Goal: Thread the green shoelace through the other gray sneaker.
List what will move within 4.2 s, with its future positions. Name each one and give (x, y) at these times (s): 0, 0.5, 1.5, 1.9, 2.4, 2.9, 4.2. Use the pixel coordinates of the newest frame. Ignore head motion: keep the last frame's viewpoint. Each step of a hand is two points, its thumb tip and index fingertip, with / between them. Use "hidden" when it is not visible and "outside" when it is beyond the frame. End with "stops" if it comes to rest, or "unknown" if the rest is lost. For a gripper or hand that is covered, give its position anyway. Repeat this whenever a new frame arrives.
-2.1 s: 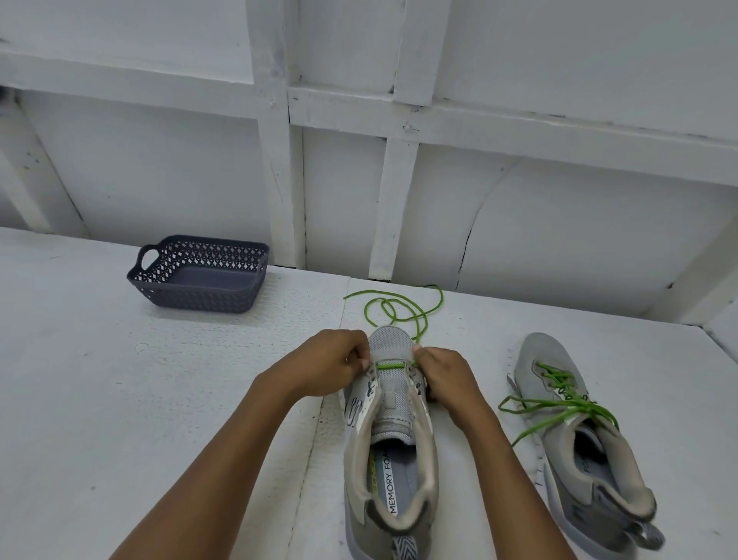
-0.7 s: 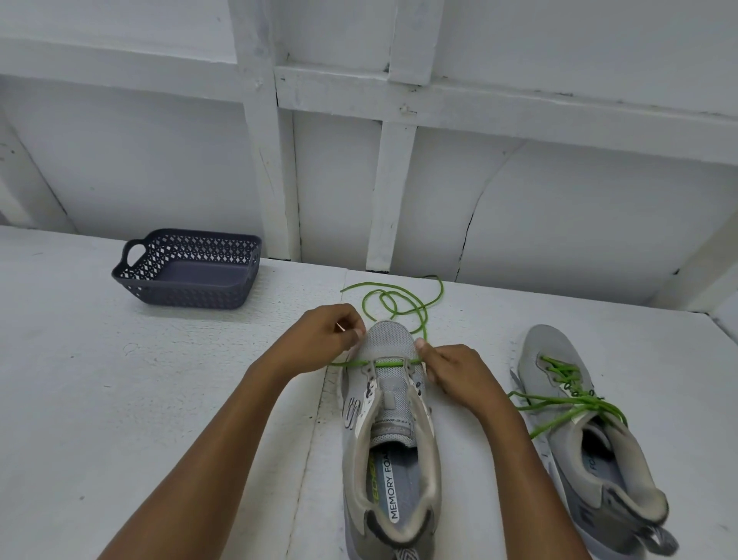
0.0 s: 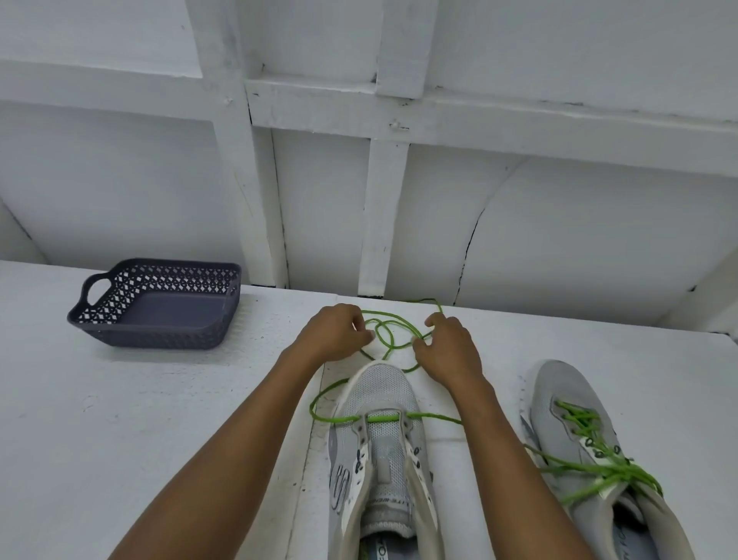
green shoelace: (392, 335) (400, 331) (387, 405) (384, 405) (390, 408) (394, 417) (356, 425)
gray sneaker, partly laced: (384, 491) (384, 491) (384, 491) (384, 491) (384, 491) (384, 491) (387, 519)
left hand: (374, 330)/(361, 331) (367, 303)/(369, 309) (322, 403)/(297, 394) (324, 399)/(331, 397) (298, 367)/(308, 359) (365, 310)/(362, 308) (319, 356)/(324, 367)
right hand: (415, 335)/(427, 323) (441, 306)/(431, 307) (479, 396)/(502, 375) (473, 395)/(482, 380) (455, 401)/(452, 398) (421, 343)/(426, 353) (386, 438)/(417, 435)

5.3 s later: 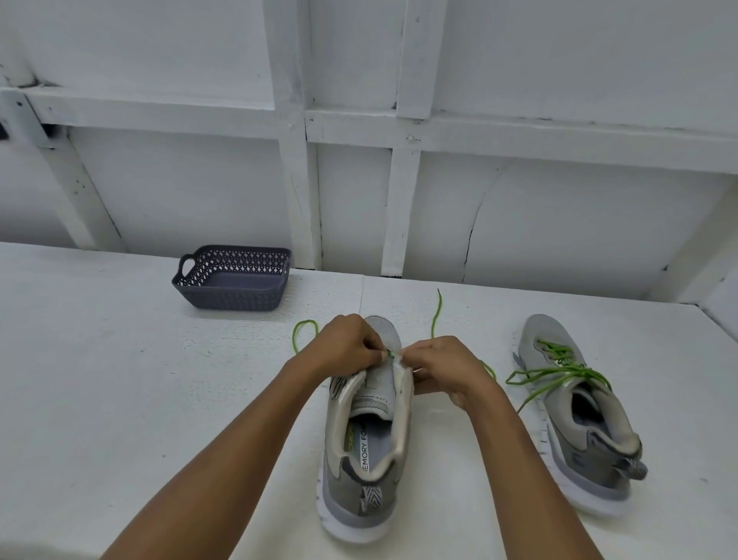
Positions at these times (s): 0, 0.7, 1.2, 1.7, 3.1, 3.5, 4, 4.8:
green shoelace: (390, 356) (394, 353) (394, 352) (395, 353) (407, 362) (434, 400) stops
left hand: (384, 355)/(383, 355) (330, 321)/(337, 321) (333, 302)/(333, 305) (352, 295)/(341, 306) (353, 341)/(369, 345) (352, 337)/(366, 342) (355, 331)/(367, 336) (379, 321)/(372, 322)
right hand: (404, 363)/(398, 367) (442, 320)/(439, 326) (443, 311)/(452, 327) (449, 312)/(461, 326) (404, 340)/(410, 352) (398, 363)/(402, 367) (418, 329)/(421, 345) (423, 309)/(424, 313)

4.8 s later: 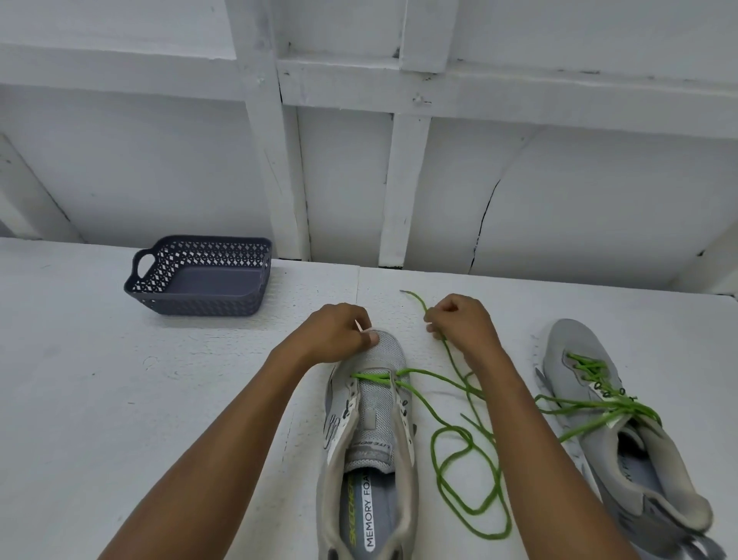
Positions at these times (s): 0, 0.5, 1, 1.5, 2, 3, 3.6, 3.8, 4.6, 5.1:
green shoelace: (444, 424) (446, 427) (449, 436) (450, 435) (447, 433) (465, 403) (432, 416) (407, 390) (384, 384) (382, 384)
left hand: (379, 332)/(370, 330) (375, 320)/(371, 326) (378, 358)/(372, 367) (381, 357)/(368, 364) (346, 380)/(341, 400) (342, 382)/(345, 387) (315, 326)/(317, 334) (334, 382)/(332, 391) (303, 303)/(301, 316) (298, 310)/(291, 320)
right hand: (430, 314)/(432, 320) (423, 336)/(420, 323) (390, 350)/(383, 343) (378, 363)/(380, 368) (375, 381)/(371, 383) (356, 380)/(356, 382) (417, 384)/(426, 388) (405, 404)/(416, 411) (431, 374)/(435, 399) (438, 383)/(440, 404)

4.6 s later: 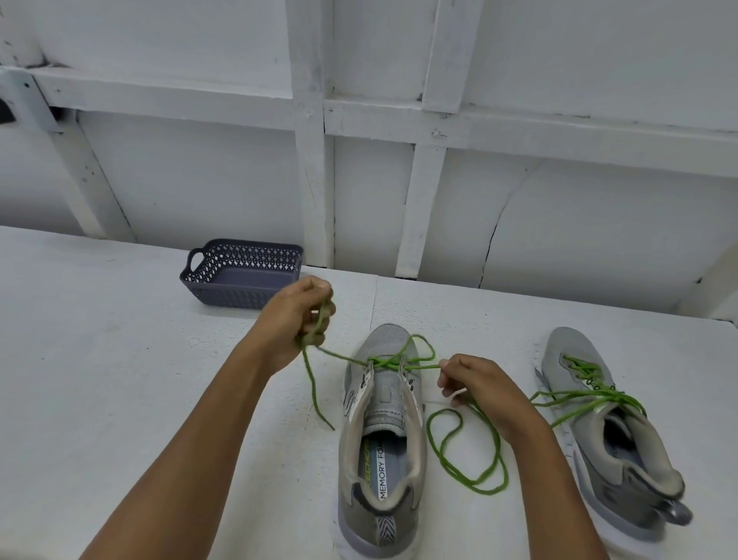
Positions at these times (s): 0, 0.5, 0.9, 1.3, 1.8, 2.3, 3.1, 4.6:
green shoelace: (398, 365) (396, 364) (393, 364) (393, 364) (383, 365) (379, 367) (389, 366) (374, 364)
left hand: (332, 291)/(331, 301) (329, 295)/(323, 302) (357, 375)/(354, 379) (356, 378)/(349, 367) (361, 373)/(364, 374) (352, 363)/(362, 361) (364, 369)/(364, 371) (289, 438)/(316, 434)
right hand: (439, 361)/(442, 383) (445, 371)/(446, 387) (448, 373)/(447, 389) (443, 367)/(442, 376) (396, 361)/(390, 367) (397, 364)/(385, 367) (403, 354)/(396, 360) (383, 370)/(405, 379)

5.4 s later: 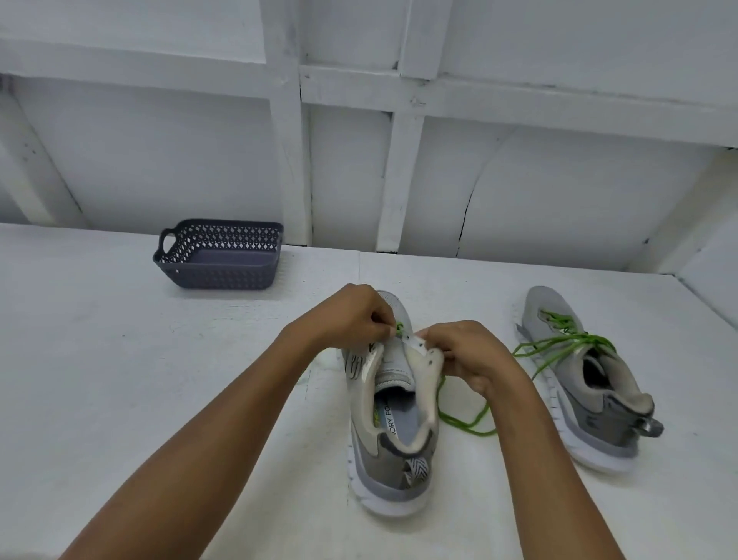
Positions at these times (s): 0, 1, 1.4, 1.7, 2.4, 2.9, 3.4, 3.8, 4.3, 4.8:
green shoelace: (399, 330) (399, 330) (397, 327) (398, 327) (402, 328) (416, 334) (434, 361) (441, 364) (447, 373) (449, 372)
left hand: (391, 326)/(392, 332) (351, 291)/(363, 291) (344, 270)/(350, 266) (346, 272)/(349, 271) (384, 320)/(391, 313) (369, 324)/(386, 322) (390, 337)/(386, 334) (395, 317)/(385, 328) (395, 325)/(389, 335) (394, 331)/(393, 333)
right hand: (429, 347)/(417, 348) (465, 303)/(468, 297) (421, 312)/(423, 323) (442, 293)/(454, 308) (407, 334)/(416, 346) (416, 316)/(421, 328) (414, 347)/(407, 339) (415, 331)/(415, 345) (408, 328)/(413, 342) (407, 333)/(406, 338)

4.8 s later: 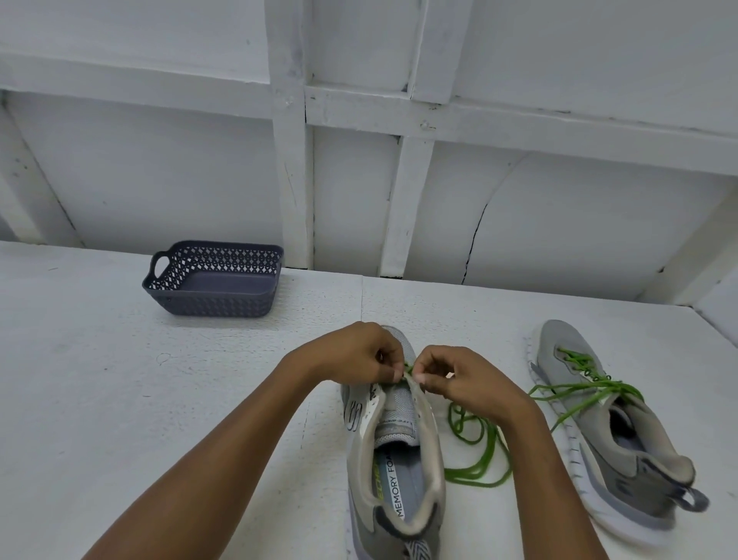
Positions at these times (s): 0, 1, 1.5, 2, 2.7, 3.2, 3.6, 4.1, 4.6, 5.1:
green shoelace: (461, 421) (459, 428) (451, 415) (439, 401) (467, 388) (463, 386) (418, 356) (425, 364) (461, 381) (446, 383)
left hand: (400, 372)/(399, 373) (399, 369)/(397, 376) (391, 355)/(386, 367) (398, 337)/(401, 342) (433, 314)/(421, 336) (446, 255)/(451, 279) (349, 229)/(332, 249) (345, 304)/(332, 304) (470, 298)/(466, 318) (431, 297)/(419, 308)
right hand: (414, 374)/(414, 380) (412, 366)/(415, 383) (417, 367)/(434, 398) (413, 366)/(426, 374) (501, 270)/(503, 302) (497, 268)/(504, 302) (553, 255)/(548, 282) (529, 250)/(534, 273) (466, 289)/(473, 313) (476, 288)/(486, 305)

